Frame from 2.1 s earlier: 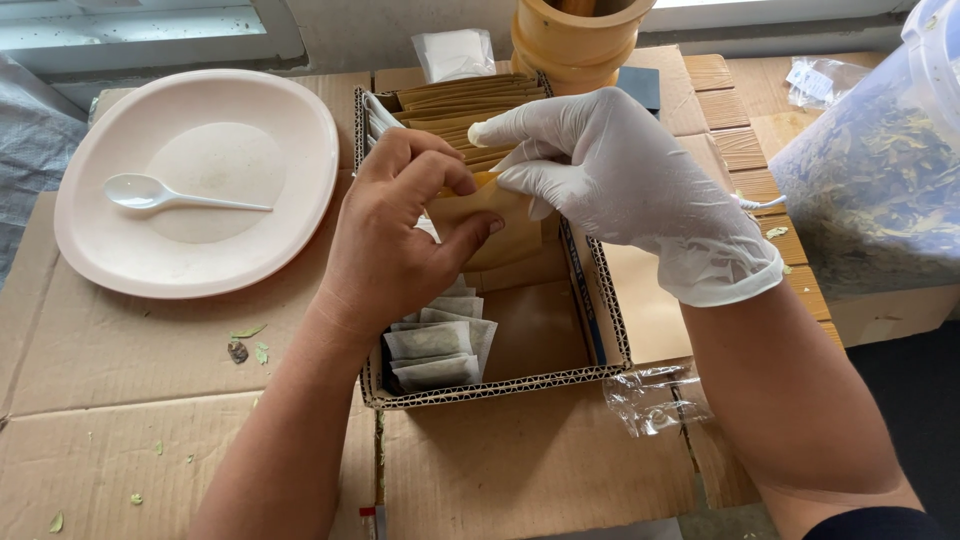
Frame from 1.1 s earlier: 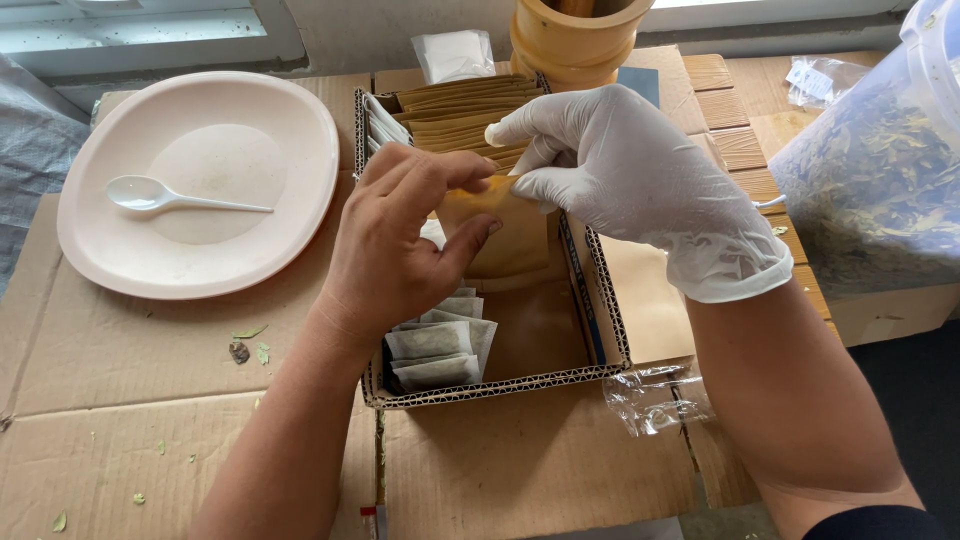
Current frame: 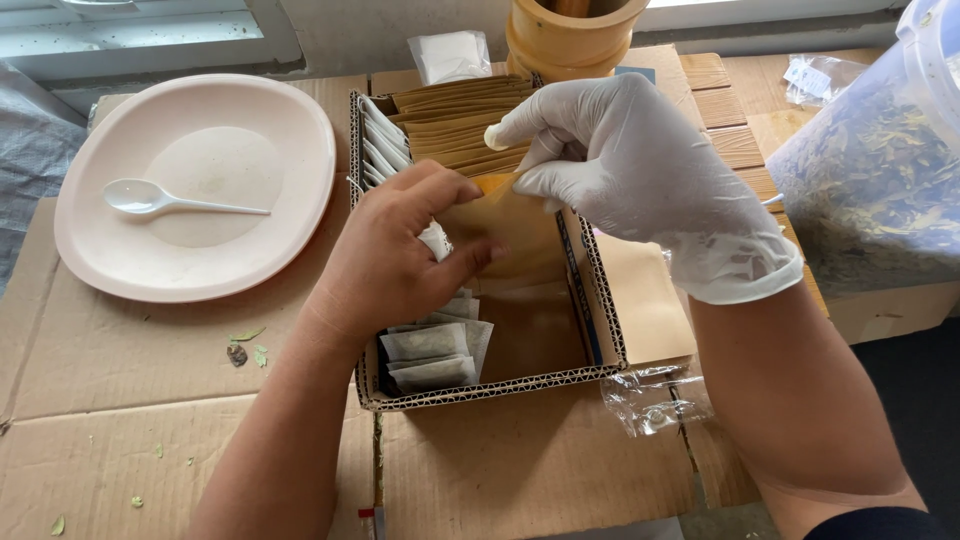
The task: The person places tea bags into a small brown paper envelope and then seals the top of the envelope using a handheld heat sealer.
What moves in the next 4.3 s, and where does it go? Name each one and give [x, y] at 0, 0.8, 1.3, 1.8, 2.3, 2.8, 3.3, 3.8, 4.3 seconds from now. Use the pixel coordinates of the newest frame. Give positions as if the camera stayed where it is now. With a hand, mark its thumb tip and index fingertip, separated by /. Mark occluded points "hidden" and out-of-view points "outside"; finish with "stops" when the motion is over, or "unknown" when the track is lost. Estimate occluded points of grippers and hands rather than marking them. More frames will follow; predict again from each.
left hand: [496, 245]/[477, 201] [492, 227]/[486, 196] [491, 223]/[480, 188] [490, 228]/[474, 202] [489, 220]/[452, 213] [480, 222]/[476, 215] [493, 222]/[488, 190] [478, 208]/[454, 167] [479, 205]/[468, 191]
right hand: [537, 179]/[495, 144] [502, 193]/[472, 143] [507, 186]/[477, 136] [515, 176]/[477, 136] [517, 168]/[476, 133] [508, 181]/[467, 138] [506, 189]/[467, 140] [520, 163]/[487, 119] [552, 174]/[504, 138]

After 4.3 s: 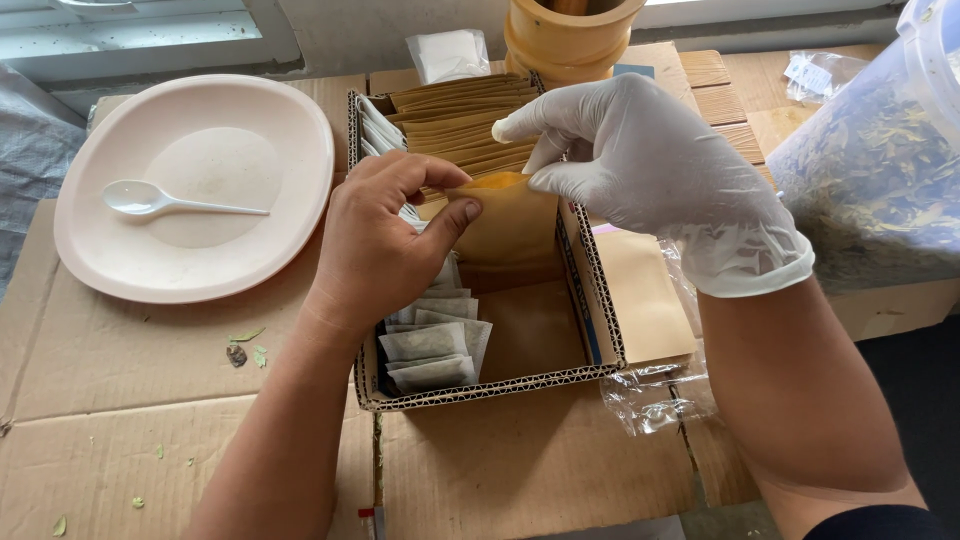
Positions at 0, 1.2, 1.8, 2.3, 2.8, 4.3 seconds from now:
small brown paper envelope: [504, 220] [496, 192] [492, 182] [493, 190] [501, 214] [497, 234]
left hand: [476, 204]/[464, 190] [460, 219]/[451, 159] [464, 212]/[450, 145] [455, 185]/[448, 201] [478, 216]/[479, 208] [479, 215]/[479, 212]
right hand: [549, 172]/[501, 136] [535, 142]/[510, 92] [542, 164]/[511, 94] [546, 180]/[503, 105] [571, 187]/[474, 110] [543, 233]/[457, 75]

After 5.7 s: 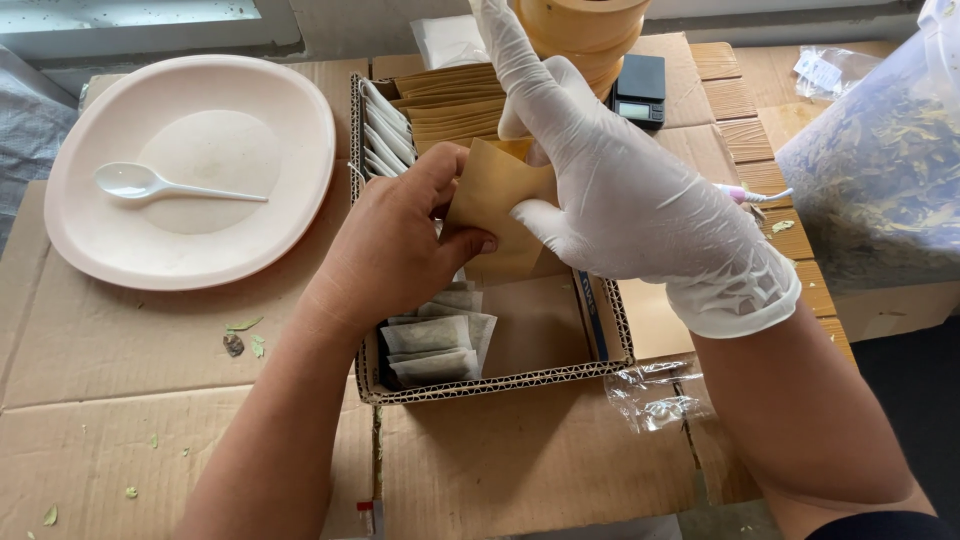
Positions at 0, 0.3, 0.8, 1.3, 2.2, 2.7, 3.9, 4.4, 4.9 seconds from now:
small brown paper envelope: [499, 207] [499, 208] [504, 190] [501, 200] [522, 222] [513, 226] [502, 196] [525, 200] [525, 200]
left hand: [484, 245]/[475, 178] [482, 245]/[466, 185] [488, 226]/[464, 172] [495, 209]/[469, 156] [491, 194]/[476, 176] [477, 200]/[471, 180] [451, 188]/[436, 161] [466, 162]/[450, 103] [550, 227]/[553, 129]
right hand: [535, 201]/[494, 14] [533, 196]/outside [534, 176]/outside [541, 181]/[491, 7] [559, 173]/[495, 93] [544, 176]/[493, 109] [547, 164]/[509, 112] [538, 181]/[498, 104] [586, 226]/[548, 153]

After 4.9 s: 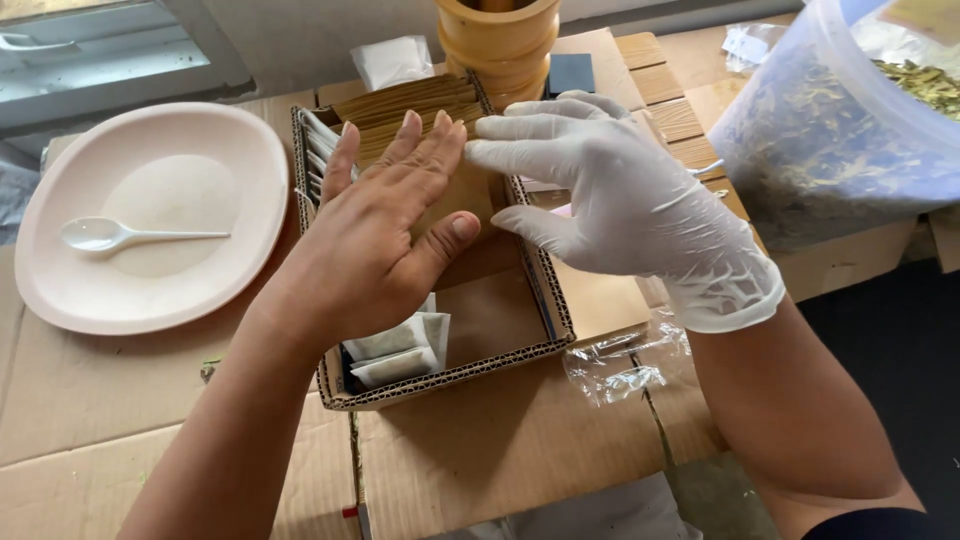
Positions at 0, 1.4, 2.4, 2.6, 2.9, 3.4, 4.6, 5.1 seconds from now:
small brown paper envelope: [471, 202] [471, 202] [471, 202] [471, 202] [445, 219] stops
pink handheld heat sealer: [546, 185] [628, 176] [489, 146] [486, 121] [478, 148] [466, 170] [459, 177] [458, 179]
left hand: [470, 222]/[465, 134] [633, 187]/[594, 186] [464, 227]/[421, 25] [412, 227]/[373, 150] [417, 215]/[391, 187] [416, 204]/[402, 194] [420, 212]/[414, 207] [426, 222]/[415, 209]
right hand: [504, 217]/[458, 156] [645, 193]/[613, 170] [523, 188]/[494, 117] [515, 162]/[493, 79] [489, 190]/[473, 115] [478, 202]/[476, 157] [463, 210]/[466, 173] [466, 201]/[480, 193]

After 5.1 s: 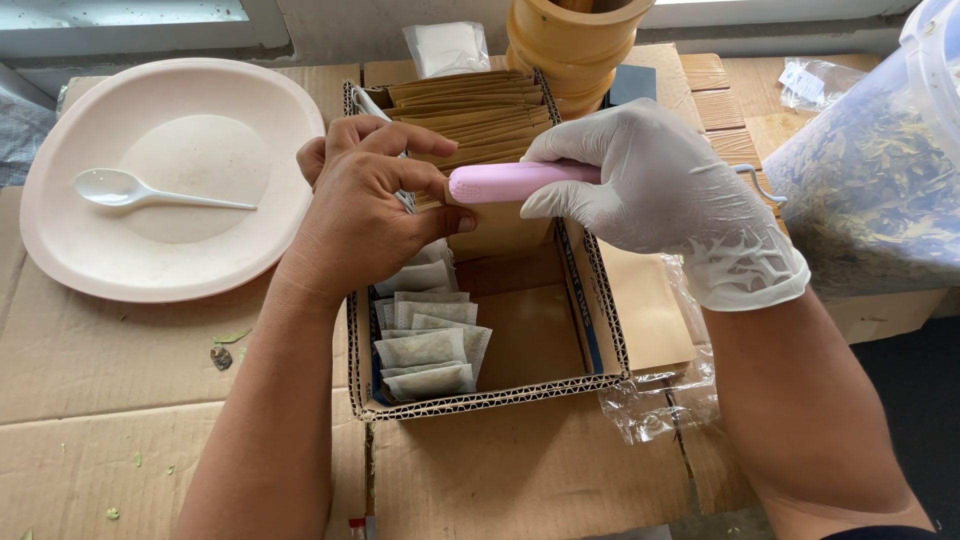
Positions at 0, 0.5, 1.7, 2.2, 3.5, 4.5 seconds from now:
left hand: [480, 221]/[469, 205] [480, 220]/[467, 210] [480, 224]/[462, 216] [483, 228]/[462, 218] [483, 230]/[451, 226] [481, 228]/[455, 226]
right hand: [532, 205]/[545, 198] [528, 198]/[534, 200] [527, 195]/[520, 194] [522, 197]/[520, 192] [521, 199]/[521, 194] [521, 196]/[525, 198]

